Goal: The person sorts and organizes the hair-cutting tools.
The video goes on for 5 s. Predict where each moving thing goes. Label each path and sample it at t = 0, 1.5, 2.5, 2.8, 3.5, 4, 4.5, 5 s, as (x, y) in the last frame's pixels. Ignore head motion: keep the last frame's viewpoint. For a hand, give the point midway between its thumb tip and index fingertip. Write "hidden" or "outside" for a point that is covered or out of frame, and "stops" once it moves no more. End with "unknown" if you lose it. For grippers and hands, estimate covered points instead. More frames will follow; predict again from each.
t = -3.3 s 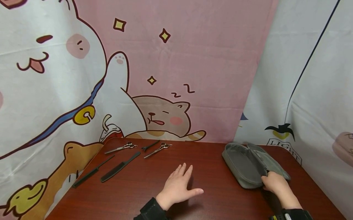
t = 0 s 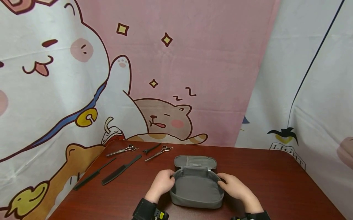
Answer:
left hand: (176, 180) (166, 154) (161, 157) (160, 158) (157, 160) stops

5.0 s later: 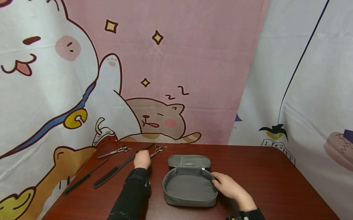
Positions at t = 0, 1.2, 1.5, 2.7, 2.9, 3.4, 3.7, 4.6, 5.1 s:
silver hair scissors: (154, 153) (156, 157) (156, 154) (169, 154) (173, 154) (179, 156) (183, 158) (196, 167) (197, 169)
left hand: (149, 159) (154, 164) (156, 162) (170, 162) (173, 164) (179, 167) (182, 170) (194, 179) (196, 181)
right hand: (212, 180) (212, 180) (212, 180) (213, 166) (213, 162) (210, 160) (207, 161) (202, 164) (202, 166)

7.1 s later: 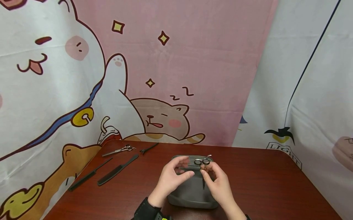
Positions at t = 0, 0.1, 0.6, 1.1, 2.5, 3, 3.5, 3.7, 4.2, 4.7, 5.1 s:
silver hair scissors: (203, 170) (202, 169) (198, 173) (194, 174) (193, 176) (194, 175) (192, 172) (189, 169) (182, 164) (175, 161) (171, 160)
left hand: (193, 165) (192, 164) (194, 168) (196, 173) (193, 176) (190, 172) (182, 166) (178, 162) (170, 158) (163, 156) (158, 156)
right hand: (204, 172) (203, 173) (199, 178) (197, 180) (195, 181) (195, 176) (199, 172) (201, 170) (210, 165) (214, 164) (217, 163)

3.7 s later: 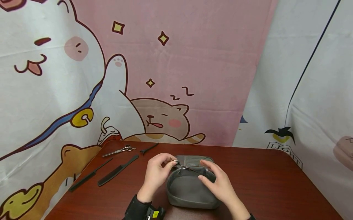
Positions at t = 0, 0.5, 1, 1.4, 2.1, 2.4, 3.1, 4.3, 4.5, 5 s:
silver hair scissors: (189, 169) (182, 164) (175, 161) (171, 160) (166, 157) (166, 156) (166, 156) (167, 153) stops
left hand: (178, 162) (170, 158) (163, 156) (158, 156) (154, 156) (154, 155) (155, 154) (155, 152) stops
right hand: (201, 170) (210, 165) (215, 164) (218, 163) (221, 161) (221, 161) (217, 162) (214, 161) stops

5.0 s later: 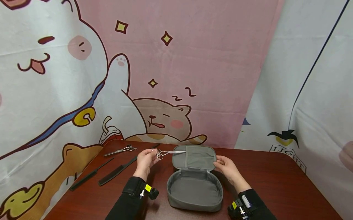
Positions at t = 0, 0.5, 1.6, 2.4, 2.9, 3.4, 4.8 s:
silver hair scissors: (170, 152) (171, 151) (180, 149) (185, 149) (189, 150) stops
left hand: (158, 151) (160, 152) (169, 147) (173, 146) (175, 146) (178, 148) (178, 168)

